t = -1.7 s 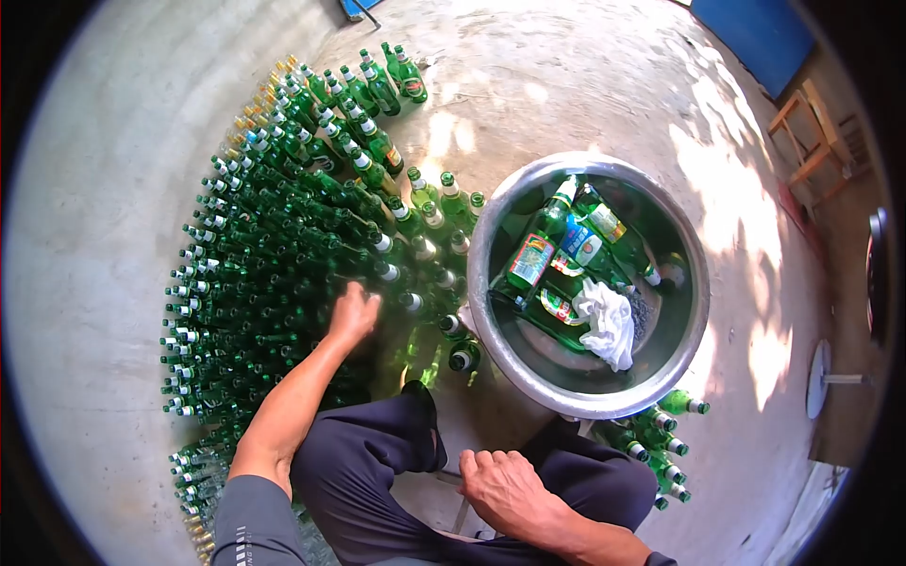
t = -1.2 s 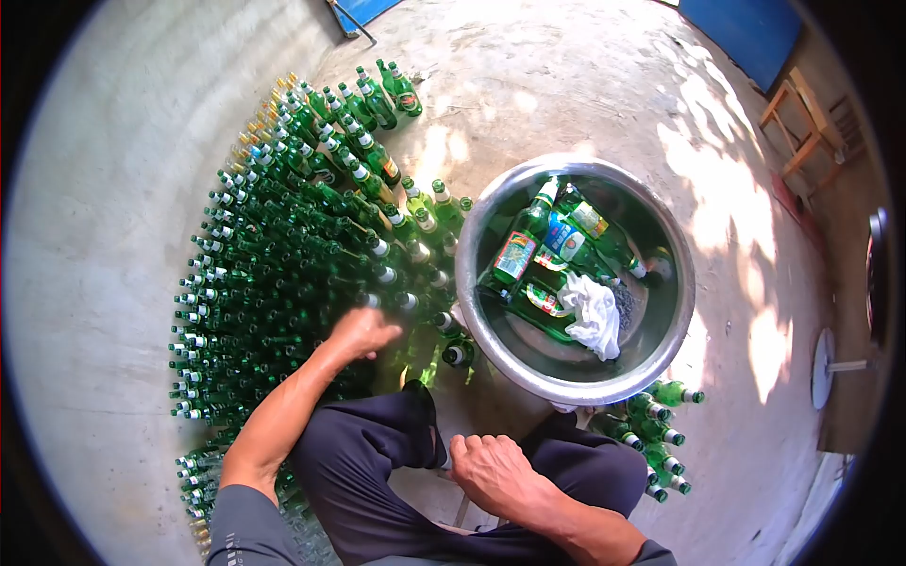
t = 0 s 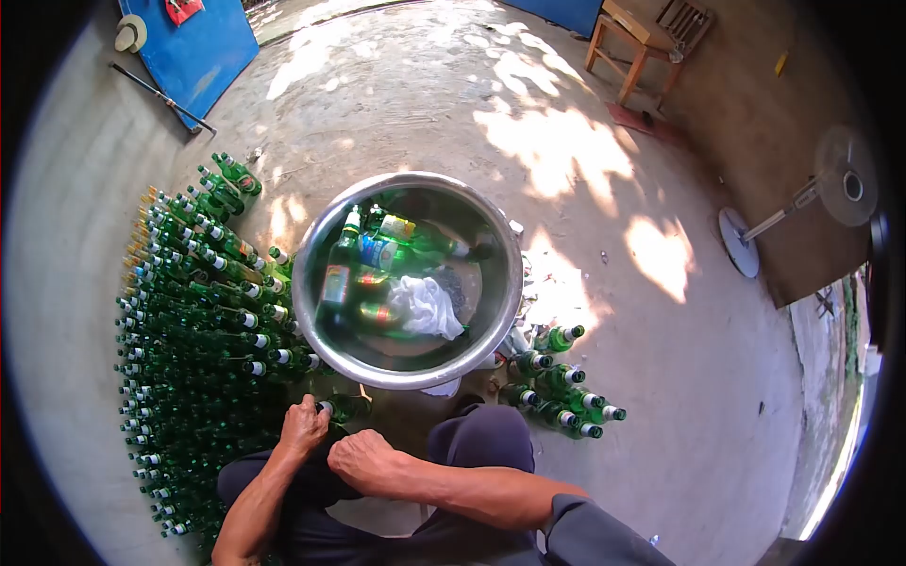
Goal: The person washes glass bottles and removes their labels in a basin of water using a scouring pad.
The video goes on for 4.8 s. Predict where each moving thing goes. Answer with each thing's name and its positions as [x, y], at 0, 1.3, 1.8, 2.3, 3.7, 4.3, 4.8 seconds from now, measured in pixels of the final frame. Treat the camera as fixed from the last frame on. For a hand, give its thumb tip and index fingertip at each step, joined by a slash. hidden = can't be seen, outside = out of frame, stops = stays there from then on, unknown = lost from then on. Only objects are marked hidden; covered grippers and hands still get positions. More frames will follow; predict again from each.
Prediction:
green bottle with red-bordered label: [338, 276] [338, 276] [338, 276] [338, 276] [337, 273] [327, 301] [357, 309]
green bottle with white neck label: [340, 409] [308, 352] [308, 352] [308, 352] hidden hidden hidden
light green glass bottle: [285, 265] [265, 227] [283, 236] [298, 243] stops
left hand: [325, 408]/[312, 412] [247, 216]/[238, 220] unknown
right hand: [347, 463]/[352, 462] [347, 458]/[347, 444] unknown

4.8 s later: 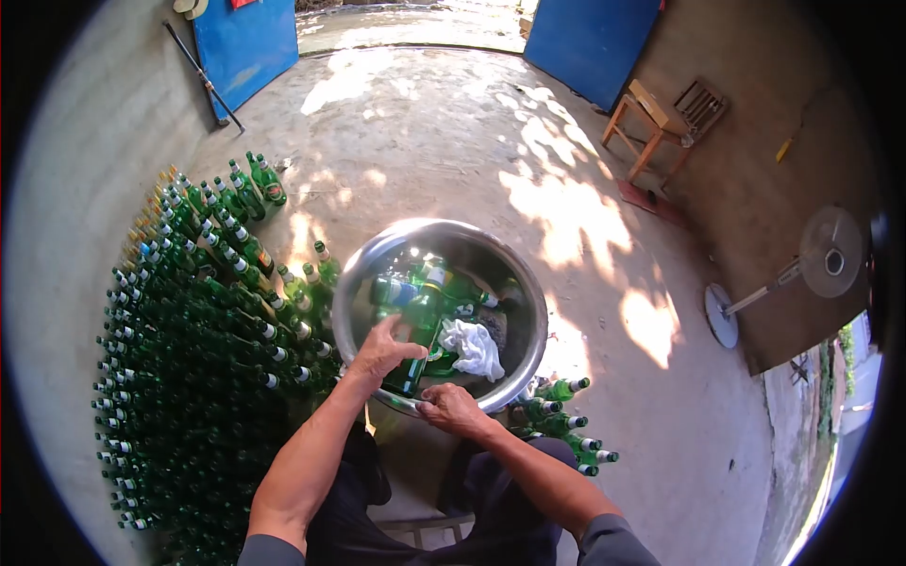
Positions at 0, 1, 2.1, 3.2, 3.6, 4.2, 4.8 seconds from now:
green bottle with red-bordered label: [415, 340] [455, 365] [445, 368] [443, 366] [445, 366] [439, 367] [449, 370]
left hand: [424, 352]/[414, 321] [439, 386]/[455, 341] [418, 355]/[391, 335] [429, 360]/[424, 357] [437, 356]/[426, 357] [424, 353]/[412, 355] [430, 380]/[412, 360]
right hand: [422, 405]/[429, 408] [486, 340]/[491, 346] [448, 386]/[474, 357] [473, 365]/[470, 353] [466, 370]/[464, 351] [452, 386]/[462, 353] [464, 359]/[479, 350]

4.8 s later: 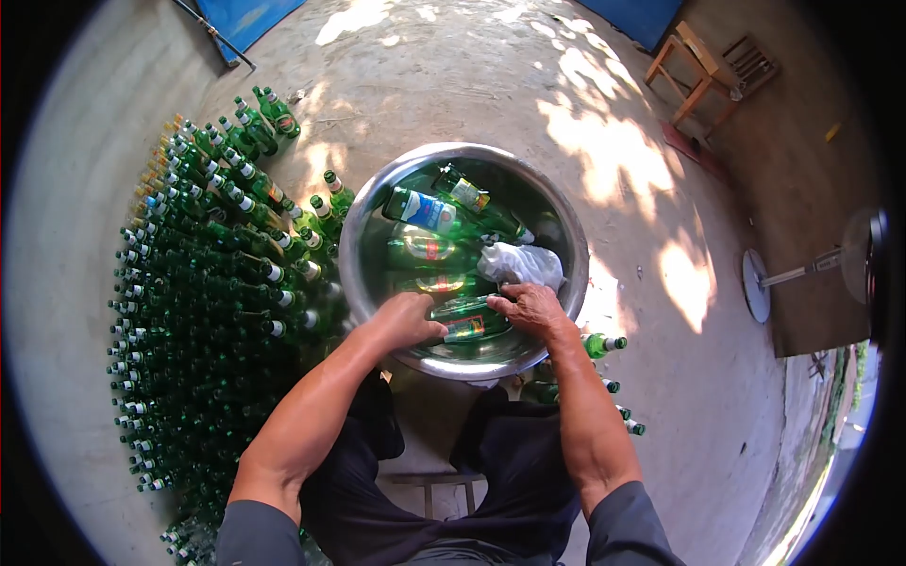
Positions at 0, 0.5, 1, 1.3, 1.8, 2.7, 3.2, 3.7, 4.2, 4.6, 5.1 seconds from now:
green bottle with red-bordered label: [470, 320] [476, 315] [464, 319] [462, 316] [461, 319] [451, 290] [435, 285] [368, 234] [367, 216] [331, 196] [322, 197]
green bottle with blue label: [433, 214] [433, 214] [439, 209] [452, 220] [457, 223] [445, 232] stops
white cloth: [521, 265] [521, 265] [521, 265] [521, 265] [521, 265] [521, 265] [523, 264] [514, 267] [508, 276] [500, 230] [437, 207]
left hand: [448, 331]/[429, 306] [445, 314]/[419, 312] [431, 231]/[406, 196] [438, 246]/[411, 212] [435, 242]/[401, 208] [417, 272]/[385, 262] [434, 263]/[424, 238] [373, 216]/[357, 208] [380, 205]/[351, 192] [351, 190]/[322, 183] unknown
right hand: [488, 309]/[506, 298] [478, 337]/[494, 287] [486, 338]/[491, 299] [478, 338]/[489, 305] [475, 337]/[486, 312] [451, 321]/[480, 314] [482, 273]/[489, 279] [502, 289]/[526, 263] [514, 289]/[518, 286] [491, 197]/[487, 206] [427, 235]/[427, 233]

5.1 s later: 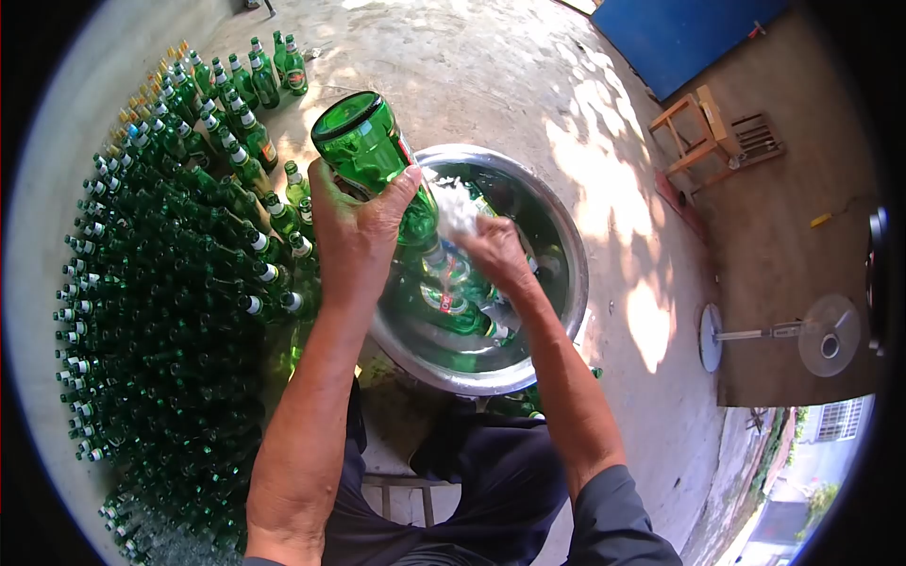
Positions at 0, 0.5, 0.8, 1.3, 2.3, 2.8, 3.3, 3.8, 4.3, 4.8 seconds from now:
green bottle with red-bordered label: [384, 177] [373, 176] [388, 194] [397, 200] [458, 249] [460, 258] [465, 261] [476, 258] [484, 254] [486, 257]
white cloth: [456, 209] [451, 243] [478, 219] stops
right hand: [456, 240]/[454, 237] [444, 301]/[472, 302] [422, 315]/[435, 334] [467, 275]/[449, 295] [466, 272]/[477, 240] [494, 244]/[474, 272] [497, 240]/[472, 237] [517, 234]/[478, 245] [486, 243]/[482, 235] [499, 236]/[478, 236]

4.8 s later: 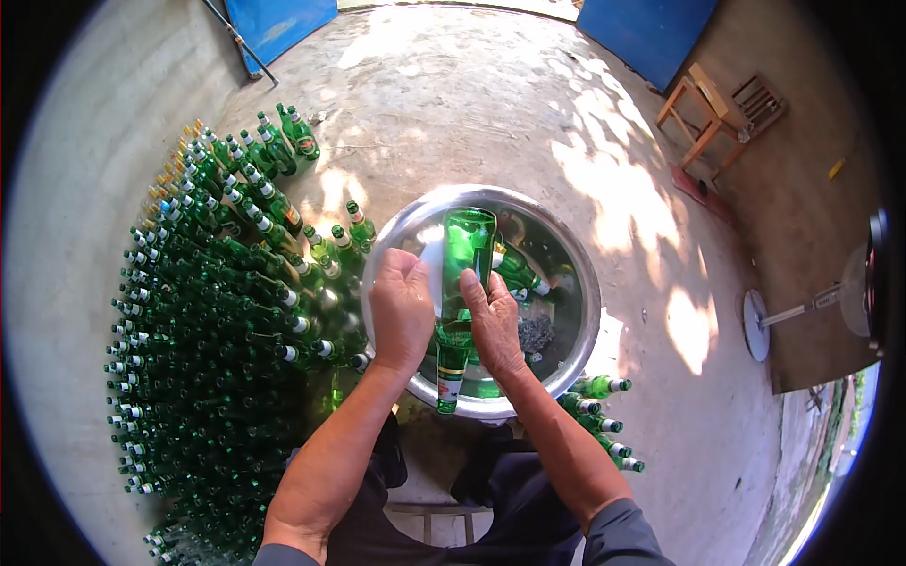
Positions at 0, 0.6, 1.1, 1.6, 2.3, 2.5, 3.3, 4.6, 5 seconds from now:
green bottle with red-bordered label: [464, 290] [478, 289] [468, 296] [458, 305] [442, 321] [448, 320] [432, 327] [458, 299] [411, 288]
peeled paper label with white back: [430, 263] [449, 276] [443, 258] [417, 257] [380, 257] [375, 245] [652, 345] hidden hidden
left hand: [422, 262]/[419, 266] [479, 292]/[458, 276] [433, 273]/[429, 274] [390, 254]/[395, 259] [346, 241]/[353, 245] [343, 232]/[351, 236] [646, 344]/[640, 336] [460, 300]/[448, 271] [400, 266]/[421, 259]
right hand: [469, 269]/[459, 272] [488, 265]/[473, 273] [470, 272]/[461, 271] [460, 284]/[444, 284] [453, 294]/[419, 301] [461, 290]/[426, 299] [438, 308]/[425, 318] [493, 270]/[455, 286] [423, 301]/[436, 261]

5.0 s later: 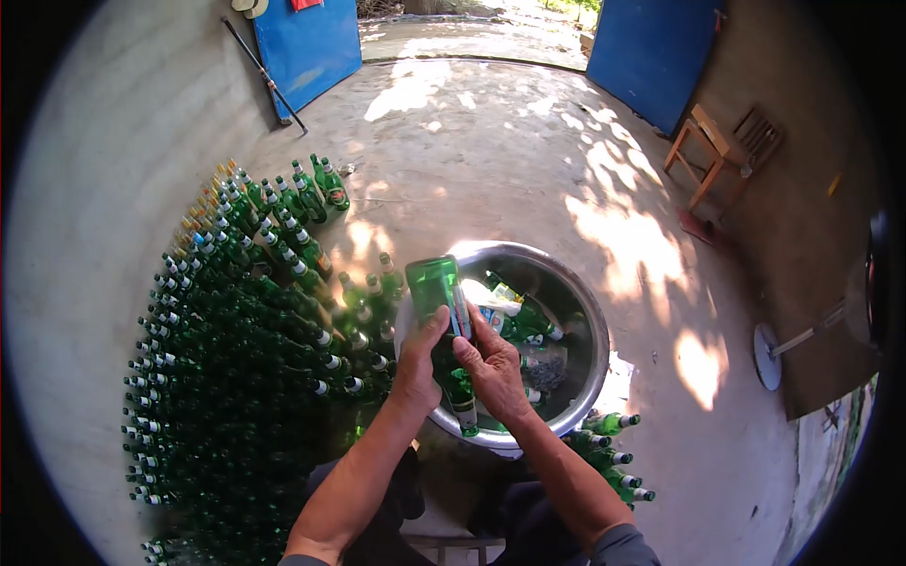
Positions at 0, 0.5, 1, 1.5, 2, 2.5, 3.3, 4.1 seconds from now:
green bottle with red-bordered label: [444, 328] [456, 339] [465, 345] [470, 351] [473, 353] stops
left hand: [437, 310]/[453, 305] [443, 307]/[458, 304] [457, 308]/[468, 304] [461, 319]/[480, 322] [463, 317]/[482, 321] [473, 327]/[487, 330] [477, 330]/[487, 330] [483, 329]/[488, 331]
right hand: [455, 339]/[466, 306] [473, 328]/[474, 314] [476, 333]/[488, 300] [495, 323]/[500, 306] [497, 323]/[499, 304] [504, 320]/[507, 311] [498, 320]/[497, 317] [500, 322]/[498, 317]

